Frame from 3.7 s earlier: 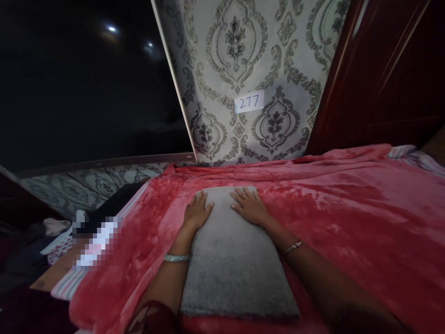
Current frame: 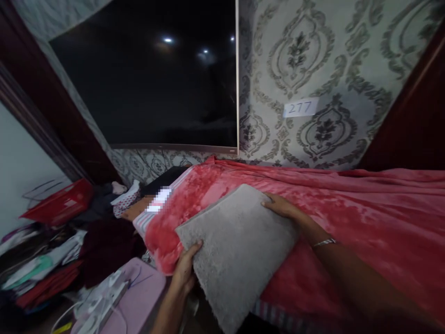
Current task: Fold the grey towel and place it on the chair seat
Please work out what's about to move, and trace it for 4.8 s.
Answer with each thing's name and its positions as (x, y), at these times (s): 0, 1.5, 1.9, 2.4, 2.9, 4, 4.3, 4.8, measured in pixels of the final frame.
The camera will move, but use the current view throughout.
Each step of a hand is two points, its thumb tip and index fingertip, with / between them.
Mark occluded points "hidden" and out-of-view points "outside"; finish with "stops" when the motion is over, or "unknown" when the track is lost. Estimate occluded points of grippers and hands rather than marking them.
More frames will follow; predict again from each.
grey towel: (238, 246) (325, 242) (324, 239) (334, 235) stops
left hand: (202, 243)/(203, 237) (270, 200)/(269, 200) (267, 196)/(263, 192) (288, 210)/(285, 198) (287, 210)/(285, 197) (266, 225)/(264, 209) stops
right hand: (263, 204)/(258, 197) (394, 242)/(389, 220) (393, 244)/(388, 224) (299, 216)/(295, 201) (353, 221)/(358, 208) (274, 220)/(266, 203) (288, 214)/(288, 199) (380, 218)/(388, 210)

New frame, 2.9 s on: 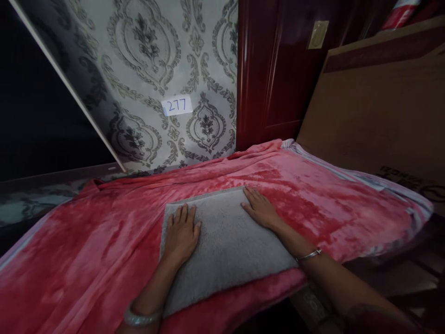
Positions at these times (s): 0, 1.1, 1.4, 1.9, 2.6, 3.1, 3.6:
grey towel: (219, 243) (219, 243) (219, 243) (219, 243) (219, 243) (219, 243) (229, 248)
left hand: (196, 223)/(193, 208) (177, 258)/(174, 236) (177, 261)/(175, 240) (178, 259)/(177, 239) (192, 276)/(189, 249) (196, 285)/(190, 252) (158, 309)/(180, 264)
right hand: (242, 204)/(242, 190) (181, 250)/(172, 230) (198, 227)/(196, 208) (253, 192)/(256, 183) (222, 261)/(216, 236) (275, 254)/(266, 226) (289, 258)/(278, 228)

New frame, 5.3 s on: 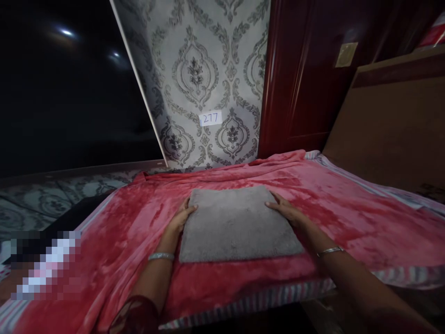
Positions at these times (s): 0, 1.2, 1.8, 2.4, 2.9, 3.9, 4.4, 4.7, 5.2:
right hand: (265, 202)/(266, 191) (274, 210)/(274, 196) (226, 211)/(223, 199) (266, 200)/(267, 190) (227, 241)/(228, 220) (232, 215)/(229, 199) (199, 210)/(200, 199) (219, 201)/(223, 192) (267, 198)/(272, 191)

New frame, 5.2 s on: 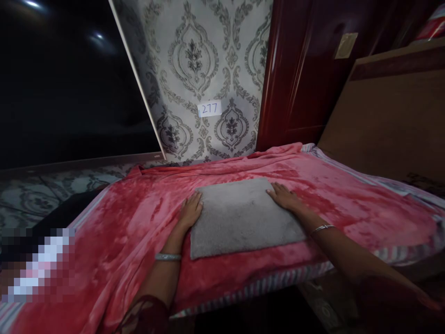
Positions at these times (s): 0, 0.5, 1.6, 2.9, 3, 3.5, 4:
left hand: (200, 203)/(202, 194) (200, 222)/(204, 207) (202, 231)/(205, 217) (200, 249)/(205, 232) (200, 246)/(205, 231) (218, 221)/(217, 208) (218, 223)/(218, 209)
right hand: (268, 190)/(271, 183) (212, 222)/(209, 206) (269, 227)/(266, 211) (289, 243)/(286, 221) (282, 238)/(275, 221) (228, 221)/(223, 219) (271, 209)/(267, 211)

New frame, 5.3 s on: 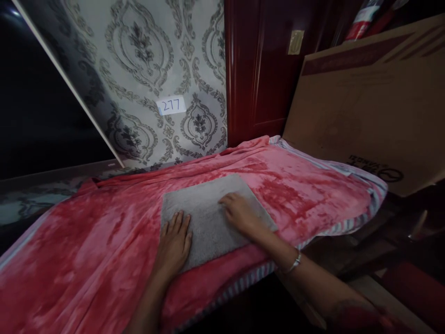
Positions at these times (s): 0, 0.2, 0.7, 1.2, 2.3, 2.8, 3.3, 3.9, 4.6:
left hand: (188, 232)/(190, 216) (188, 232)/(190, 216) (188, 232)/(189, 216) (188, 232)/(189, 217) (188, 232)/(189, 217) (188, 232)/(189, 217) (188, 232)/(190, 217) (189, 233)/(190, 217) (193, 213)/(191, 200)
right hand: (226, 207)/(219, 204) (215, 212)/(211, 210) (239, 202)/(234, 199) (250, 202)/(244, 201) (246, 201)/(237, 202) (247, 202)/(238, 202) (204, 221)/(195, 213) (252, 202)/(253, 191) (217, 196)/(214, 193)

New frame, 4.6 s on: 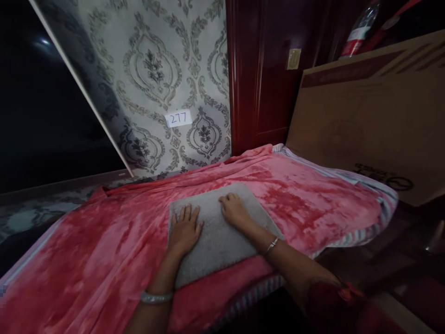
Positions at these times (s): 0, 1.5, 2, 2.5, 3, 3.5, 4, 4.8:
right hand: (224, 205)/(220, 202) (213, 205)/(206, 197) (243, 191)/(240, 187) (228, 197)/(223, 193) (221, 211)/(213, 204) (210, 209)/(202, 204) (236, 203)/(233, 199) (209, 209)/(204, 203)

